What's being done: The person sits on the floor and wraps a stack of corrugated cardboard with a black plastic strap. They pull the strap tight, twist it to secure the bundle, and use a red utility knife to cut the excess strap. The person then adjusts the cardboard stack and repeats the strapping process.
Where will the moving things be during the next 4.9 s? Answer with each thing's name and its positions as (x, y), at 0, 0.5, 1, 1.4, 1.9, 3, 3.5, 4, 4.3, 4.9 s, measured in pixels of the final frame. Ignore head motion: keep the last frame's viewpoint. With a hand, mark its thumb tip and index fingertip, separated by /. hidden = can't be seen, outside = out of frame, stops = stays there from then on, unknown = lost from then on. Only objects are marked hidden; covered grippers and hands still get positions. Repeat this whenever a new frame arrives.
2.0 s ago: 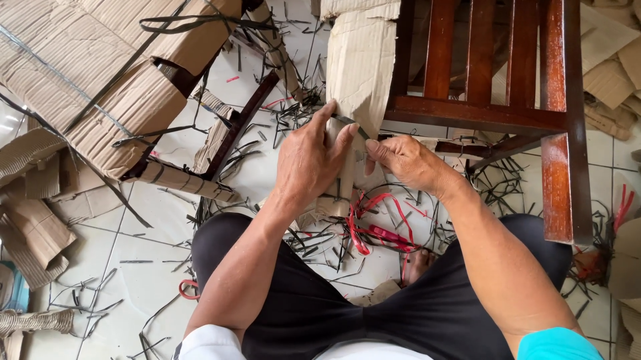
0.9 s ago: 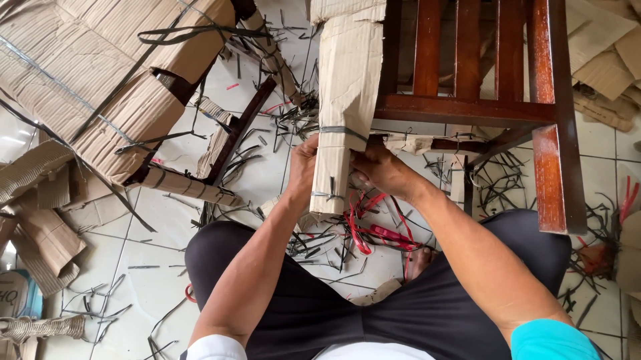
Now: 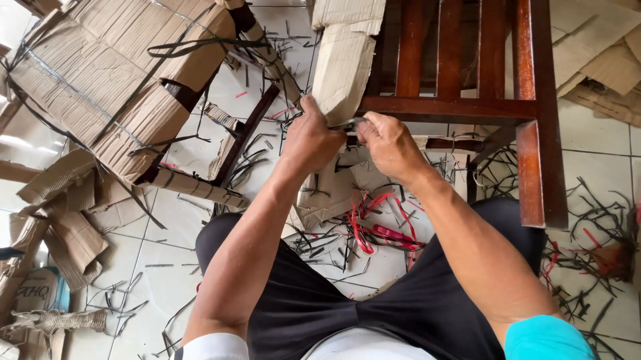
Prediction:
black plastic strap: (349, 124) (328, 115) (348, 105) (345, 107) (339, 106) (340, 115) (334, 112) (338, 124) (340, 128) (339, 119)
left hand: (345, 137)/(314, 104) (337, 134)/(307, 96) (334, 114)/(343, 108) (341, 123)/(344, 122) (334, 119)/(339, 122) (338, 116)/(342, 112) (331, 133)/(318, 99) (328, 131)/(329, 119) (338, 138)/(334, 125) (309, 120)/(313, 122)
right hand: (362, 125)/(359, 144) (330, 114)/(331, 130) (353, 104)/(355, 124) (346, 106)/(349, 120) (340, 126)/(340, 119) (336, 124)/(339, 128) (343, 113)/(342, 115) (345, 118)/(345, 130) (343, 117)/(344, 130) (358, 111)/(364, 125)

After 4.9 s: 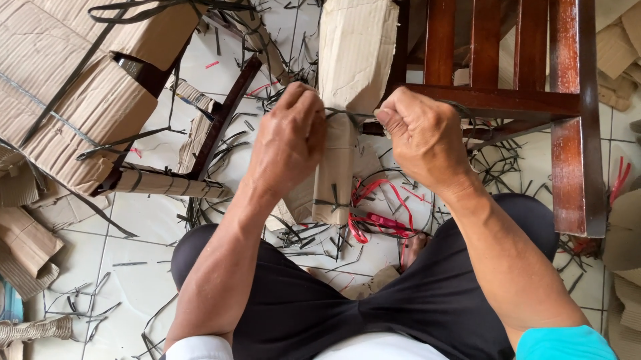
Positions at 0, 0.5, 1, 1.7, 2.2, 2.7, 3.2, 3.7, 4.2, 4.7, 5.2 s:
black plastic strap: (355, 115) (357, 121) (345, 129) (354, 126) (371, 118) (373, 121) (350, 93) (349, 87) (353, 113) (387, 123) (376, 148)
left hand: (318, 115)/(323, 118) (323, 101)/(332, 109) (325, 110)/(317, 118) (329, 110)/(323, 116) (371, 116)/(366, 119) (359, 137)/(362, 124) (357, 123)/(360, 121) (359, 118)/(354, 121) (343, 140)/(346, 122) (344, 132)/(359, 121) (334, 135)/(345, 127)
right hand: (379, 106)/(384, 123) (391, 110)/(395, 136) (354, 135)/(367, 150) (379, 113)/(383, 134) (373, 131)/(374, 146) (393, 113)/(391, 129) (373, 116)/(364, 109) (368, 121)/(369, 126) (357, 138)/(359, 139) (384, 139)/(382, 151) (355, 131)/(348, 117)

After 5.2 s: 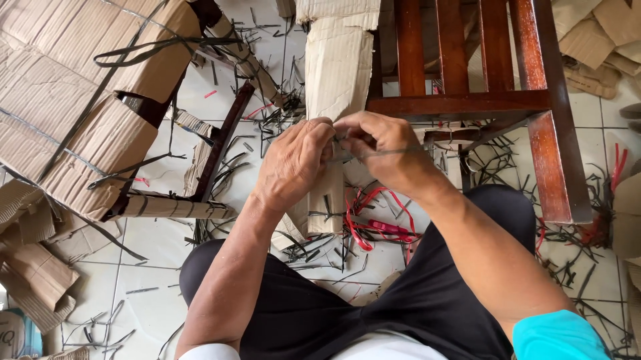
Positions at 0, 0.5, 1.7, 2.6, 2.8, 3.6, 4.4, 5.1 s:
black plastic strap: (361, 154) (366, 159) (352, 170) (355, 140) (353, 104) (333, 117) (326, 115) (329, 106)
red utility knife with ribbon: (386, 227) (386, 227) (386, 227) (386, 227) (386, 227) (386, 227) (387, 218) (390, 173)
left hand: (321, 145)/(329, 137) (325, 143)/(330, 142) (326, 134)/(318, 141) (314, 123)/(318, 127) (324, 133)/(316, 131) (322, 130)/(305, 145) (310, 145)/(298, 153) (309, 131)/(302, 132)
right hand: (339, 140)/(330, 127) (335, 133)/(329, 119) (343, 139)/(351, 142) (334, 128)/(340, 141) (346, 132)/(351, 145) (363, 199)/(364, 209) (380, 217)/(385, 217) (380, 183)/(386, 156)

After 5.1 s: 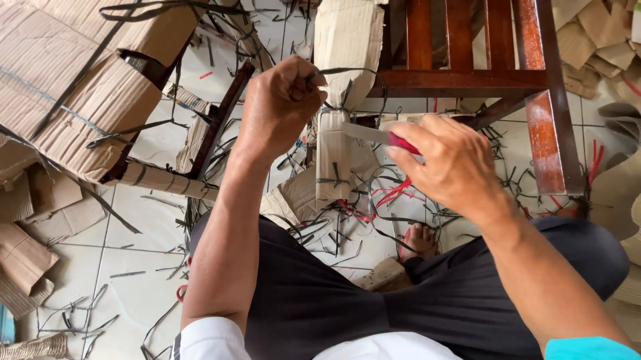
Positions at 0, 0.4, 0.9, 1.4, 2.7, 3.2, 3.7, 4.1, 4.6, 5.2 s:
black plastic strap: (344, 70) (346, 78) (351, 4) (358, 1) (356, 14) (339, 30) (337, 36) (342, 2) outside outside
red utility knife with ribbon: (399, 142) (366, 119) (432, 72) (510, 26) (507, 46) stops
corrugated cardboard wrap strip: (343, 80) (343, 80) (343, 80) (343, 80) (338, 60) (329, 73) (333, 74) (334, 77) (334, 76) (333, 84)
left hand: (321, 97)/(316, 95) (326, 102)/(325, 100) (309, 77)/(297, 68) (273, 44)/(269, 36) (358, 57)/outside (342, 49)/(305, 14) (343, 45)/(315, 23) (345, 36)/outside (344, 33)/outside outside
right hand: (387, 153)/(393, 127) (341, 122)/(366, 111) (416, 87)/(435, 57) (489, 44)/(476, 29) (366, 32)/(357, 21) (351, 37)/(344, 41) (353, 42)/(344, 44) (357, 20)/(357, 25) (353, 7)/outside (365, 9)/(355, 5)

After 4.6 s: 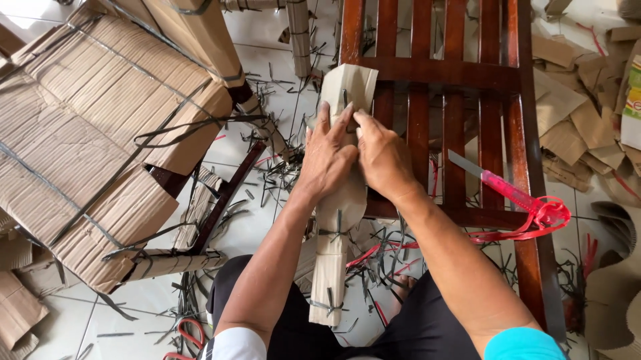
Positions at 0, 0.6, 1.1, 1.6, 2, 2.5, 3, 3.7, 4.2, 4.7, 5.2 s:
black plastic strap: (350, 108) (365, 123) (363, 130) (358, 134) (356, 129) (377, 131) (386, 170) (360, 142) (357, 150) (320, 139) (304, 149)
left hand: (352, 153)/(353, 104) (359, 110)/(346, 103) (358, 109)/(347, 108) (347, 116)/(313, 111) (353, 169)/(325, 135) (360, 175)/(334, 153) (358, 175)/(337, 161) (363, 169)/(343, 152) (356, 159)/(333, 154) (315, 143)/(309, 134) (312, 156)/(287, 132)
right hand: (361, 133)/(352, 115) (372, 135)/(363, 129) (368, 139)/(368, 140) (360, 157)/(354, 156) (361, 153)/(349, 151) (389, 140)/(385, 136) (415, 165)/(415, 174) (367, 165)/(370, 166) (367, 162)/(359, 154) (351, 162)/(347, 143) (333, 169)/(337, 138)

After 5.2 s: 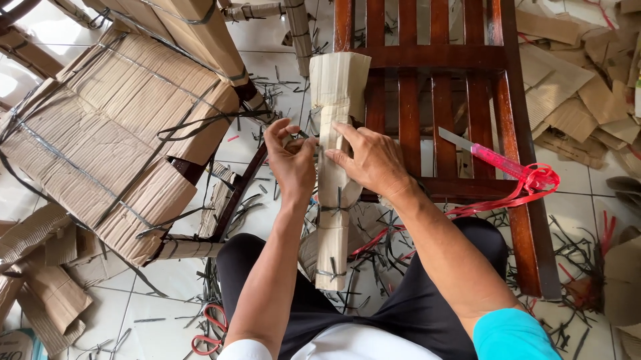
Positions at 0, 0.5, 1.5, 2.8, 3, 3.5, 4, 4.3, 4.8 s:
black plastic strap: (303, 136) (323, 122) (338, 146) (349, 135) (340, 139) (367, 130) (349, 152) (353, 153) (331, 155)
left hand: (311, 142)/(287, 121) (327, 143)/(302, 103) (357, 167)/(333, 142) (345, 139)/(351, 135) (348, 145)/(354, 146) (339, 142)/(338, 157) (337, 139)/(342, 153) (339, 134)/(337, 147) (344, 151)/(340, 142)
right hand: (330, 151)/(333, 124) (327, 131)/(326, 132) (332, 131)/(334, 141) (362, 125)/(339, 101) (342, 118)/(322, 97) (381, 101)/(369, 96) (351, 137)/(354, 140) (347, 152)/(352, 153) (345, 158)/(344, 159)

